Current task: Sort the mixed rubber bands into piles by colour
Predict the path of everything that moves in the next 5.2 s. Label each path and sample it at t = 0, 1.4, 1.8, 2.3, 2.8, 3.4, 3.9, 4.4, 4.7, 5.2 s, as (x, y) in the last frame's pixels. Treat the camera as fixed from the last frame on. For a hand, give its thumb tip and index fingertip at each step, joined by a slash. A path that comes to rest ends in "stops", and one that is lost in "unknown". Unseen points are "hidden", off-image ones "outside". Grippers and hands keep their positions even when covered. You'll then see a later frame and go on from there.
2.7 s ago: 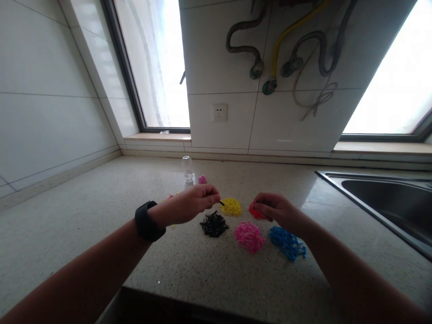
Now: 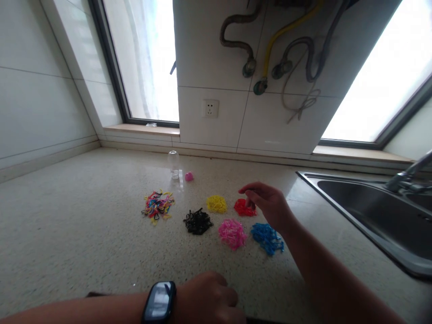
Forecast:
black rubber band: (248, 202) (234, 196) (217, 204) (192, 211) hidden hidden hidden hidden hidden hidden
left hand: outside outside outside/(228, 322) outside/(236, 322) outside outside (185, 192)/(188, 193) (152, 189)/(152, 185) (153, 192)/(154, 189) (151, 187)/(149, 187)
right hand: (245, 192)/(241, 192) (234, 200)/(234, 198) (217, 208)/(218, 208) (193, 208)/(196, 207) (207, 198)/(210, 203) (261, 189)/(258, 192) (257, 192)/(254, 195) stops

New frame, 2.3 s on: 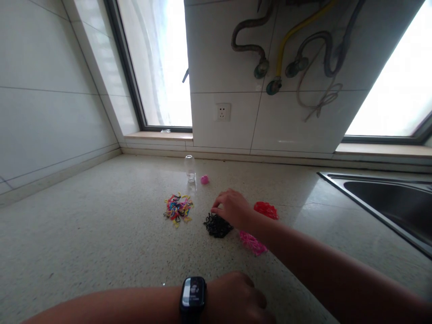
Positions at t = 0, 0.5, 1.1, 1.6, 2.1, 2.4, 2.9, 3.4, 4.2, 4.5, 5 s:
red rubber band: hidden hidden hidden hidden hidden hidden (171, 194) (221, 193) (261, 192) (265, 197) (269, 197)
left hand: outside outside outside (205, 196)/(207, 197) (171, 192)/(171, 189) (172, 196)/(173, 193) (170, 191)/(168, 191) (218, 191)/(217, 193) (259, 193)/(256, 197) (262, 196)/(259, 199) (266, 198)/(262, 201)
right hand: (212, 211)/(215, 210) (227, 202)/(229, 206) (281, 192)/(278, 195) (277, 196)/(273, 198) (275, 197)/(272, 199) stops

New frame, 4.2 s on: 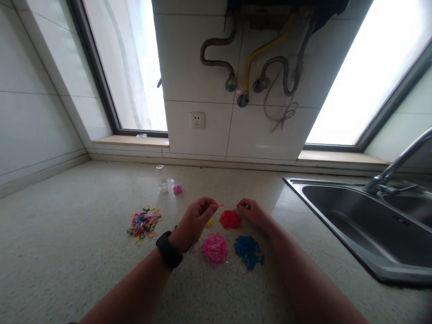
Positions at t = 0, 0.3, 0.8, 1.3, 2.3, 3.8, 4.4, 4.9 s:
red rubber band: (221, 205) (223, 210) (226, 210) (221, 206) (227, 218) hidden hidden hidden
left hand: (217, 206)/(217, 209) (219, 209)/(218, 212) (222, 212)/(220, 213) (216, 206)/(215, 209) (227, 216)/(225, 218) (240, 310)/(228, 304) outside outside

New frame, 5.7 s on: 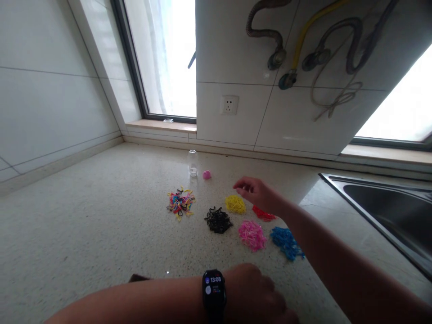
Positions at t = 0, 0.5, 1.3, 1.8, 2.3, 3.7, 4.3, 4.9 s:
blue rubber band: hidden hidden (190, 201) (260, 201) (272, 203) (279, 214) (301, 235) (301, 252)
left hand: outside/(276, 317) outside outside/(285, 318) (287, 319)/(273, 313) (287, 320)/(272, 315) outside/(276, 319) outside/(275, 320) outside/(277, 323)
right hand: (238, 190)/(234, 191) (183, 202)/(183, 199) (194, 202)/(193, 202) (266, 201)/(262, 201) (275, 204)/(271, 206) (283, 209)/(280, 215) (303, 230)/(307, 234) (305, 254)/(307, 258)

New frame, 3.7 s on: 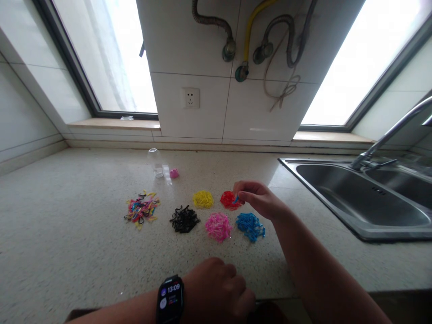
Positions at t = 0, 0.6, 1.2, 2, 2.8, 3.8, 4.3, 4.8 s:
blue rubber band: (236, 201) (256, 216) (261, 231) hidden hidden hidden hidden hidden
left hand: (251, 308)/(238, 301) (250, 310)/(237, 302) (248, 302)/(239, 304) (245, 302)/(239, 304) (245, 299)/(235, 301) (144, 183)/(140, 186) (138, 193)/(139, 189) (139, 193)/(140, 189)
right hand: (238, 195)/(238, 201) (257, 211)/(261, 214) (264, 232)/(266, 235) (259, 209)/(268, 215) (244, 178)/(247, 184) stops

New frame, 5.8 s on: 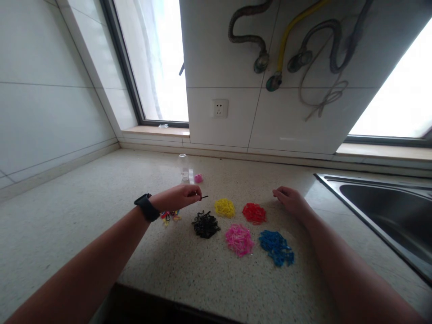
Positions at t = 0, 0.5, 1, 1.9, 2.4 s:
black rubber band: (205, 197) (207, 204) (214, 212) (209, 213) (207, 214)
left hand: (201, 199)/(201, 201) (204, 207)/(202, 209) (209, 216)/(209, 215) (206, 213)/(204, 213) (203, 212)/(199, 213)

